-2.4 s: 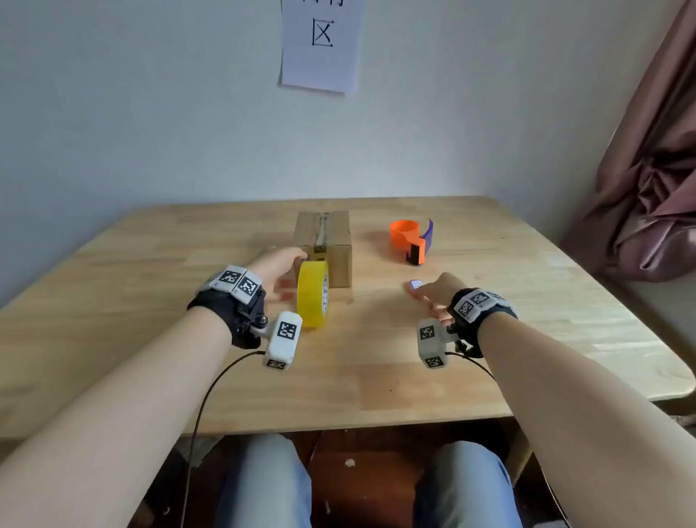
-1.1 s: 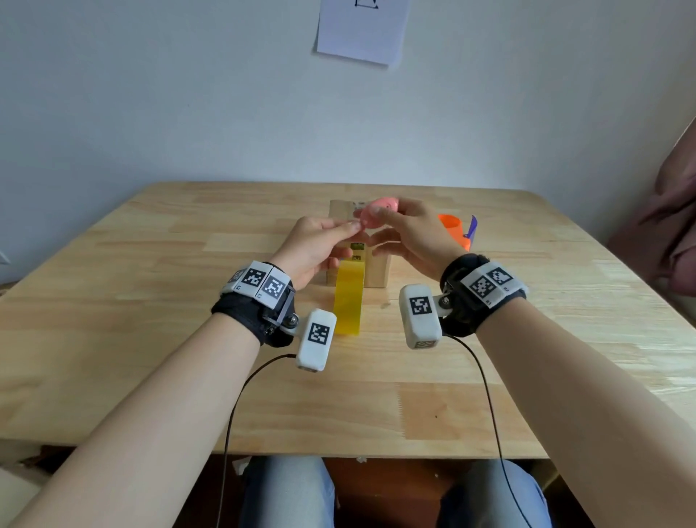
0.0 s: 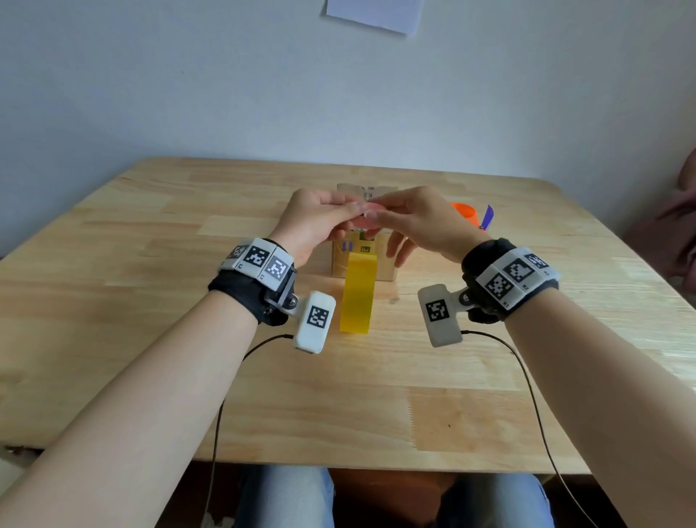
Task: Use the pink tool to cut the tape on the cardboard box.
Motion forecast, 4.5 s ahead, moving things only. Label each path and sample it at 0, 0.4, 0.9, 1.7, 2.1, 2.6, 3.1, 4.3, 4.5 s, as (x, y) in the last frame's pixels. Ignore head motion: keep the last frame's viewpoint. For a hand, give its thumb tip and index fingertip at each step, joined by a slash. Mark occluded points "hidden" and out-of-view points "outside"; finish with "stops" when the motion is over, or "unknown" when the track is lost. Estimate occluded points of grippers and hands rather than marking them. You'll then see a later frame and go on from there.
small pink round cutter: (368, 214) (380, 213) (385, 224) (376, 242) (370, 242) (364, 244) (408, 264) (420, 271) (423, 273)
yellow tape roll: (358, 292) (358, 292) (358, 295) (357, 296) (357, 293) (357, 293) (359, 297) (435, 313) (491, 319)
left hand: (361, 206)/(358, 205) (360, 194)/(353, 207) (369, 259)/(372, 266) (366, 267)/(371, 258) (367, 266)/(371, 255) (367, 267)/(369, 257) (365, 270)/(359, 246) (361, 244)/(360, 258) (362, 249)/(356, 258)
right hand: (370, 217)/(365, 208) (380, 218)/(387, 219) (381, 224)/(382, 232) (367, 249)/(373, 247) (363, 246)/(371, 249) (363, 247)/(366, 248) (405, 267)/(412, 272) (397, 274)/(421, 288) (441, 295)/(471, 297)

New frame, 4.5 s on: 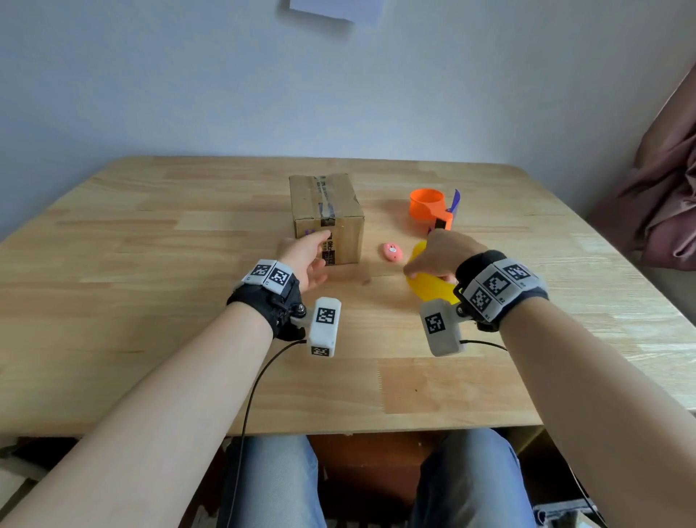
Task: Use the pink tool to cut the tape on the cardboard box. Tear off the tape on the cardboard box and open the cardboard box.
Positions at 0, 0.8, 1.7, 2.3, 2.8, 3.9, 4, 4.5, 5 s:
yellow tape roll: (431, 278) (423, 261) (423, 261) (423, 261) (423, 261) (388, 273) (370, 270) (350, 273) (354, 275)
left hand: (331, 233)/(327, 243) (324, 243)/(318, 247) (322, 222)/(323, 224) (340, 234)/(335, 216) (330, 227)/(338, 208) (386, 261)/(381, 260) (376, 258)/(375, 252) (365, 270)/(358, 261) (375, 258)/(361, 264)
right hand: (407, 273)/(434, 272) (312, 222)/(318, 215) (324, 226)/(329, 217) (342, 247)/(347, 221) (368, 230)/(351, 203) (382, 241)/(381, 227) (374, 243)/(371, 226) (358, 236)/(360, 229) (363, 236)/(366, 235)

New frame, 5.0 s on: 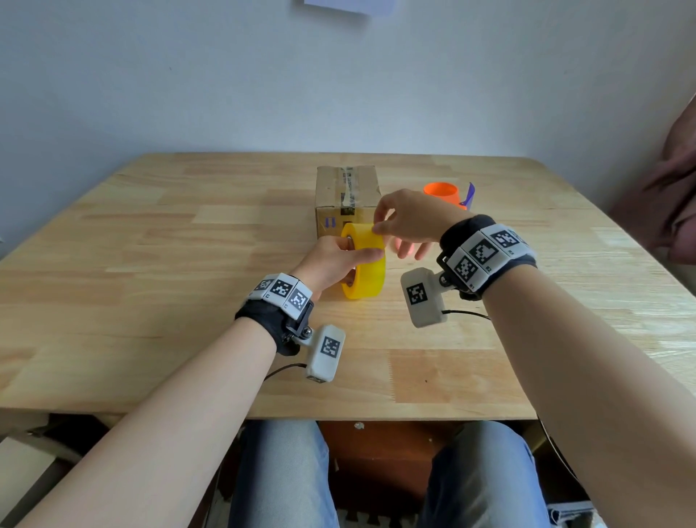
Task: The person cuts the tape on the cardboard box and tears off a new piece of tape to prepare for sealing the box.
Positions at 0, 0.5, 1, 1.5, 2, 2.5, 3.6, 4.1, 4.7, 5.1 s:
yellow tape roll: (363, 260) (364, 260) (367, 258) (372, 255) (374, 256) (374, 256) (373, 263) (376, 263) stops
left hand: (386, 250)/(372, 256) (386, 253)/(368, 259) (386, 251)/(367, 258) (395, 251)/(374, 259) (395, 250)/(370, 262) (393, 249)/(375, 253) (395, 255)/(376, 258) (394, 259)/(371, 263) (397, 254)/(366, 260) (406, 251)/(373, 263)
right hand: (375, 227)/(377, 227) (374, 230)/(379, 228) (378, 231)/(383, 235) (386, 230)/(389, 232) (387, 231)/(388, 235) (385, 231)/(384, 225) (386, 236)/(386, 227) (394, 234)/(400, 237) (388, 229)/(402, 228) (399, 230)/(401, 233)

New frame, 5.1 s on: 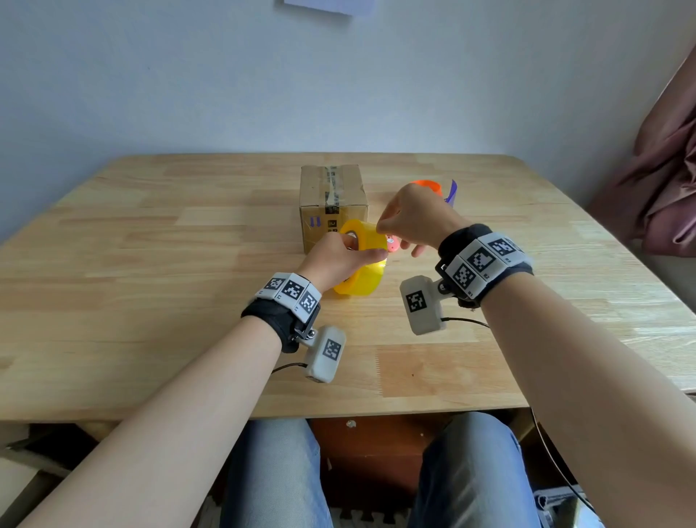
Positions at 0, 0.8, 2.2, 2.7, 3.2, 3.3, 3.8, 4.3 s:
yellow tape roll: (361, 258) (356, 259) (356, 271) stops
left hand: (390, 248)/(358, 261) (376, 242)/(352, 260) (347, 217)/(353, 227) (341, 222)/(339, 220) (352, 224)/(353, 221) (352, 222)/(353, 221) stops
right hand: (383, 227)/(385, 230) (366, 233)/(376, 230) (355, 209)/(362, 215) (354, 210)/(361, 214) (351, 209)/(358, 213) (351, 210)/(359, 214) (360, 226)/(367, 182) (360, 217)/(357, 232)

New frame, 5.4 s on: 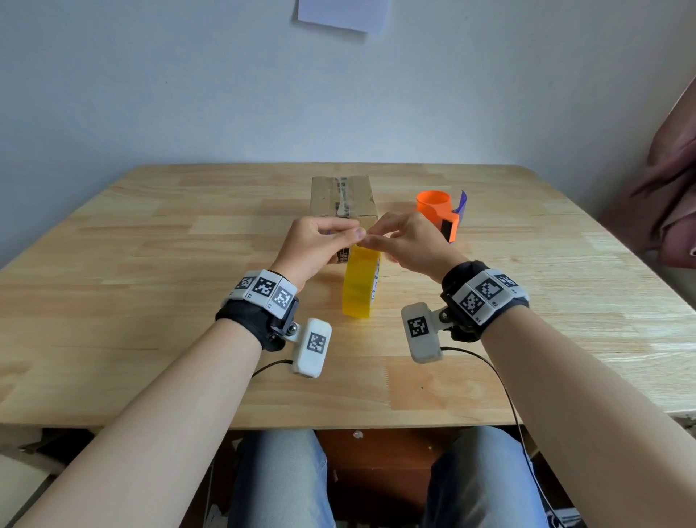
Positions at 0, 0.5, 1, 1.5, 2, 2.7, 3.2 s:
yellow tape roll: (361, 281) (361, 283) (369, 283) (373, 270) (384, 258) (445, 267) (449, 254)
left hand: (362, 228)/(359, 224) (370, 230)/(370, 230) (373, 259)/(371, 270) (373, 270)/(374, 265) (388, 267)/(387, 264) (342, 221)/(346, 211) (338, 221)/(345, 211)
right hand: (362, 238)/(365, 244) (359, 244)/(367, 244) (364, 232)/(363, 235) (366, 232)/(378, 231) (371, 233)/(377, 245) (416, 265)/(439, 258) (429, 260)/(438, 264)

